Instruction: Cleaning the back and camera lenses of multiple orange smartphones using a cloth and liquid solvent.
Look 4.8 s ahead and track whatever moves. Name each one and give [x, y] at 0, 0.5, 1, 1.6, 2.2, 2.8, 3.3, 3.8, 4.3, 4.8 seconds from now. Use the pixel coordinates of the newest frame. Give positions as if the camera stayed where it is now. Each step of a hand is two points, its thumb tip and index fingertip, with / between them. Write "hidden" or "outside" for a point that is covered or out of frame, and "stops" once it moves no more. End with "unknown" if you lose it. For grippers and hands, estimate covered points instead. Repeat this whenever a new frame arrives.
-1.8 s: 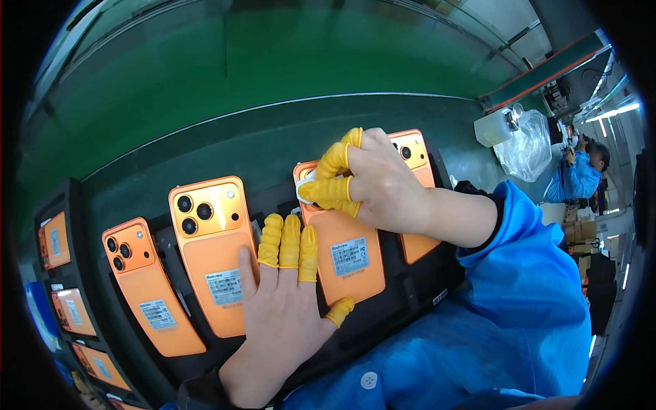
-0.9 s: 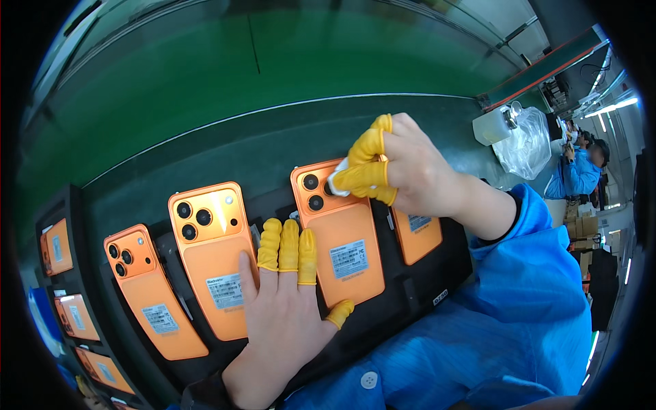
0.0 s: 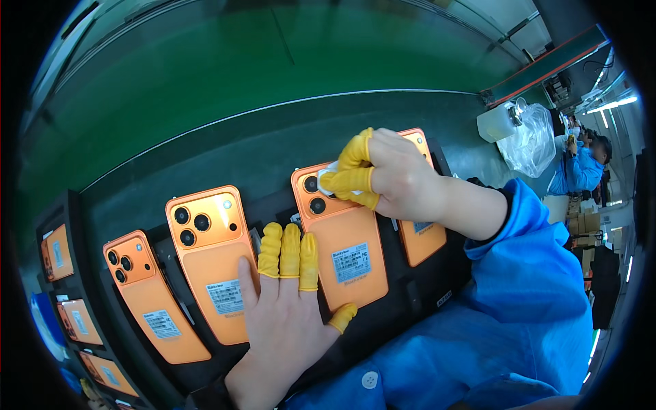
white cleaning cloth: [326, 178] [331, 173] [212, 201] [213, 204] [200, 222] [216, 224] [238, 206] [154, 201] [148, 244] [155, 256]
left hand: [345, 311]/[303, 242] [345, 310]/[306, 242] [295, 353]/[223, 312] [308, 360]/[251, 321] [307, 362]/[250, 320] [307, 362]/[250, 322] [306, 363]/[251, 322] [245, 364]/[187, 344] [242, 361]/[182, 333] [240, 360]/[183, 333]
right hand: [352, 188]/[335, 181] [347, 187]/[336, 177] [227, 201]/[215, 188] [228, 204]/[205, 198] [229, 233]/[203, 231] [244, 231]/[223, 226] [255, 207]/[236, 200] [162, 192]/[140, 187] [155, 236]/[140, 232] [156, 244]/[142, 238]

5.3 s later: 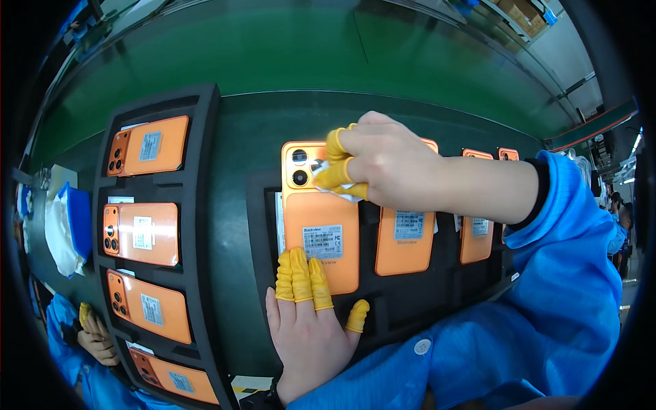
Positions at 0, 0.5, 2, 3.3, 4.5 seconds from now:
white cleaning cloth: [328, 180] [344, 164] [523, 176] [516, 232] [531, 258]
left hand: [360, 304]/[310, 265] [356, 304]/[309, 266] [411, 264]/[404, 237] [517, 252]/[512, 237] [524, 259]/[526, 236]
right hand: [347, 184]/[332, 175] [356, 173]/[340, 167] [526, 183]/[528, 176] [518, 247]/[519, 237] [542, 250]/[541, 241]

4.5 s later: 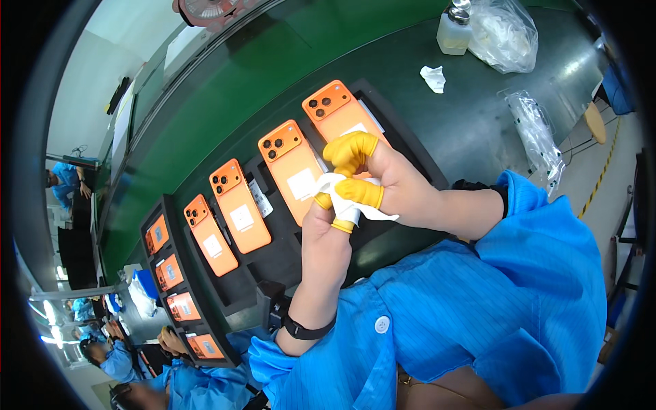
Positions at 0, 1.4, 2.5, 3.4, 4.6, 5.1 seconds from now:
white cleaning cloth: [346, 201] [355, 50] [339, 99] [315, 97] [238, 131] [234, 161]
left hand: [349, 202]/[345, 174] [373, 235]/[371, 204] [375, 240]/[369, 195] [383, 236]/[369, 196] [319, 251]/[286, 218] [290, 258]/[257, 236]
right hand: [342, 189]/[335, 179] [371, 52]/[362, 41] [356, 107]/[352, 104] [325, 100]/[317, 95] [253, 132]/[239, 133] [242, 164]/[235, 164]

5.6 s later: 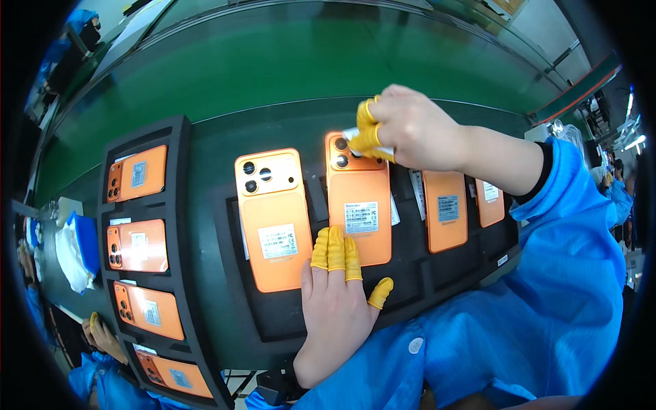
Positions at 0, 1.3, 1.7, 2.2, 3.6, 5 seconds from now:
white cleaning cloth: [361, 142] [488, 131] [524, 158] [504, 166] hidden [510, 171]
orange smartphone: [446, 199] [446, 199] [446, 199] [446, 199] [435, 184] [445, 189]
orange smartphone: [490, 184] [490, 184] [490, 184] [490, 184] [512, 159] [484, 175]
left hand: [384, 283]/[346, 244] [306, 265]/[266, 245] [318, 257]/[289, 242] [433, 254]/[415, 214] [441, 237]/[389, 193] [429, 246]/[404, 207]
right hand: [378, 148]/[364, 143] [484, 134]/[479, 124] [519, 161]/[519, 151] [495, 177]/[495, 168] [515, 205]/[502, 149] [473, 215]/[492, 174]

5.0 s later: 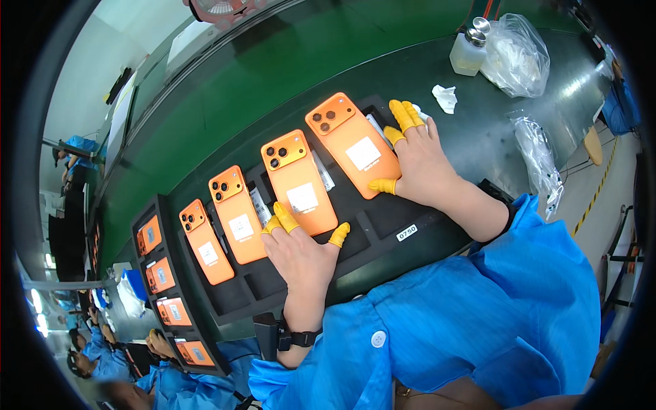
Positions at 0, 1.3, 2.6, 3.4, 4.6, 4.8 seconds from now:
orange smartphone: [205, 243] [205, 243] [205, 243] [205, 243] [199, 241] [187, 242]
left hand: [337, 229]/[277, 209] [316, 231]/[271, 225] [259, 251]/[235, 242] [244, 255]/[205, 258] [232, 259]/[198, 261] [207, 271]/[197, 261]
right hand: [379, 185]/[392, 131] [383, 172]/[392, 128] [257, 241]/[261, 237] [269, 209]/[262, 218] [272, 221]/[274, 216] [277, 237]/[285, 224]

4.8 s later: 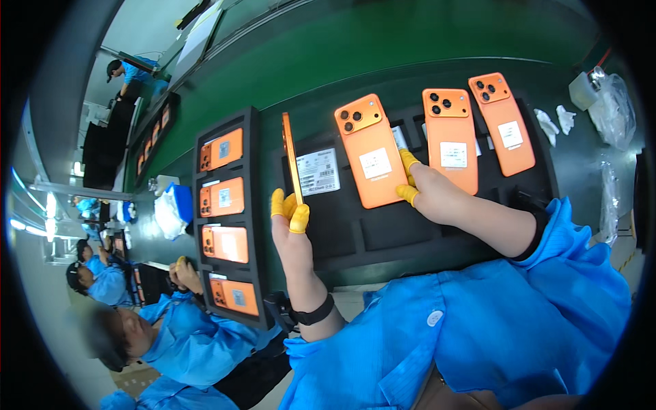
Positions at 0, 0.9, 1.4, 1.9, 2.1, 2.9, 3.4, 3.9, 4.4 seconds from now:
orange smartphone: [292, 164] [279, 178] [276, 179] [261, 188] [270, 184] [284, 183] [310, 184] [326, 190] [318, 193]
left hand: [300, 205]/[284, 191] [286, 217]/[276, 197] [284, 217]/[274, 196] [275, 229]/[274, 198] [275, 230]/[277, 188] [262, 247]/[283, 191] [285, 242]/[311, 194] [292, 238]/[317, 202] [282, 246]/[315, 201]
right hand: [397, 188]/[403, 178] [408, 202]/[395, 164] [404, 184]/[394, 156] [423, 176]/[402, 143] [423, 178]/[399, 143] [419, 206]/[384, 171] [395, 225]/[353, 200] [386, 225]/[342, 205] [389, 210]/[361, 178]

